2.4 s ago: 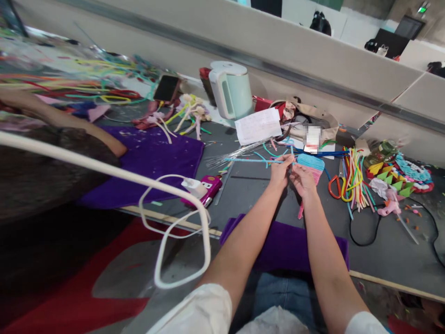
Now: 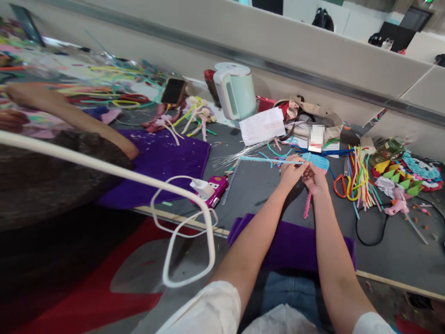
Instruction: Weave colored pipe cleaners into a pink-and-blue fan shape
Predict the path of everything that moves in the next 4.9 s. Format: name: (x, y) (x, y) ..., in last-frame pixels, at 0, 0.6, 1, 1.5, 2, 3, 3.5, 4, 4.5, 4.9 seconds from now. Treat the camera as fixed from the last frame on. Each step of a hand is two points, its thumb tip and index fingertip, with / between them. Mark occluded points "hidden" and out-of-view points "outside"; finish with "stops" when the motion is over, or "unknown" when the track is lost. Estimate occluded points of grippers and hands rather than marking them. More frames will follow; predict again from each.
left hand: (309, 164)/(307, 166) (308, 162)/(305, 166) (306, 161)/(301, 165) (305, 161)/(299, 165) (305, 157)/(302, 161) (305, 161)/(300, 165) (304, 158)/(302, 160) (307, 159)/(302, 164) (304, 160)/(299, 164) (310, 163)/(307, 165)

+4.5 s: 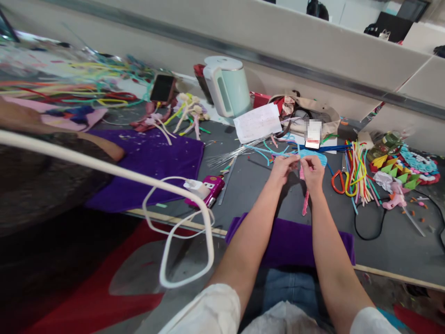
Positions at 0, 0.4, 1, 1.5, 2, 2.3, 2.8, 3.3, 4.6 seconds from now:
light blue pipe cleaner: (273, 153) (264, 151) (266, 153) (266, 151) (265, 154) (264, 155) (268, 150) (282, 139) (284, 135)
left hand: (301, 157)/(295, 161) (307, 160)/(304, 162) (307, 160)/(305, 163) (303, 156)/(300, 160) (306, 158)/(305, 162) (304, 156)/(302, 159) (307, 159)/(303, 163) (306, 158)/(300, 163) (304, 157)/(299, 163)
right hand: (302, 159)/(302, 162) (310, 155)/(309, 161) (308, 157)/(309, 163) (309, 155)/(305, 160) (308, 159)/(307, 161) (305, 157)/(305, 160) (309, 157)/(308, 157) (307, 159)/(309, 162) (304, 162)/(306, 169)

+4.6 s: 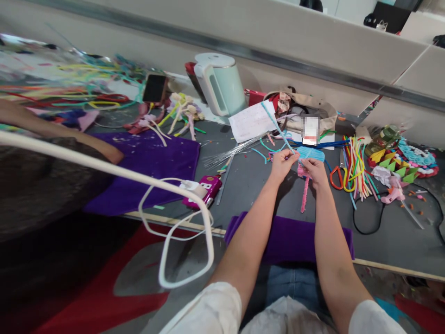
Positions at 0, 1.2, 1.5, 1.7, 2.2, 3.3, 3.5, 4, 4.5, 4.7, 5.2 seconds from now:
light blue pipe cleaner: (280, 132) (290, 150) (284, 154) (284, 159) (295, 183) (296, 174) (295, 188) (294, 188) (297, 173) (293, 184) (294, 176)
left hand: (300, 154)/(296, 160) (307, 158)/(307, 168) (305, 157)/(306, 161) (307, 161)/(307, 169) (312, 167)/(309, 170) (310, 163)/(306, 170) (311, 172)/(309, 175) (312, 167)/(305, 169) (307, 161)/(302, 166) stops
right hand: (301, 159)/(303, 165) (313, 153)/(309, 153) (308, 156)/(305, 158) (309, 159)/(308, 153) (312, 162)/(311, 162) (310, 159)/(310, 164) (313, 165)/(310, 169) (313, 159)/(313, 164) (307, 156)/(306, 159) (310, 157)/(310, 161) (314, 157)/(314, 164)

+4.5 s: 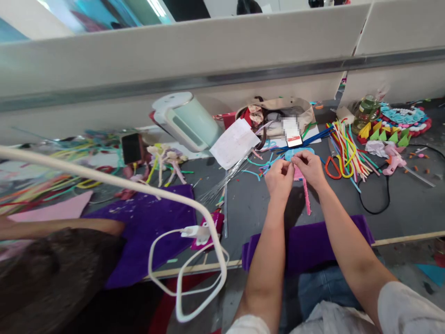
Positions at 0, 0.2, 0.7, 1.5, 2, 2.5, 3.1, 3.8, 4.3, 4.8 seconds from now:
light blue pipe cleaner: (289, 178) (287, 192) (284, 183) (284, 189) (290, 173) (292, 171) (291, 197) (290, 192) (290, 200) (292, 199)
left hand: (294, 163)/(291, 170) (293, 162)/(294, 168) (294, 164)/(291, 170) (296, 163)/(294, 168) (296, 162)/(294, 170) (297, 165)/(295, 171) (299, 169)/(298, 173) (298, 164)/(296, 167) (300, 171)/(298, 173) (298, 167)/(295, 173)

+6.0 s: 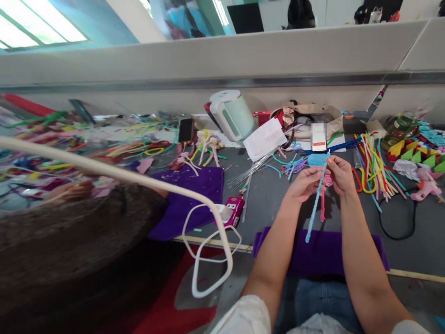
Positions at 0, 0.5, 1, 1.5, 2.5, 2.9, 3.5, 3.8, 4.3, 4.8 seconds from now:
light blue pipe cleaner: (316, 200) (313, 198) (346, 176) (350, 238) (344, 235) (343, 235) (341, 233) (345, 231) (329, 227) (318, 234)
left hand: (324, 173)/(327, 174) (325, 175)/(322, 178) (319, 211)/(317, 208) (320, 211)/(319, 208) (317, 206)/(318, 204) (317, 206)/(317, 204) (317, 207)/(317, 204) (324, 205)/(319, 203) (325, 191)/(328, 194) (336, 206)/(333, 206)
right hand: (326, 159)/(328, 165) (325, 163)/(326, 167) (358, 151)/(357, 159) (352, 196)/(352, 204) (346, 197)/(349, 202) (344, 197)/(348, 203) (343, 197)/(346, 202) (348, 197)/(351, 202) (341, 194)/(342, 197) (335, 199)/(335, 200)

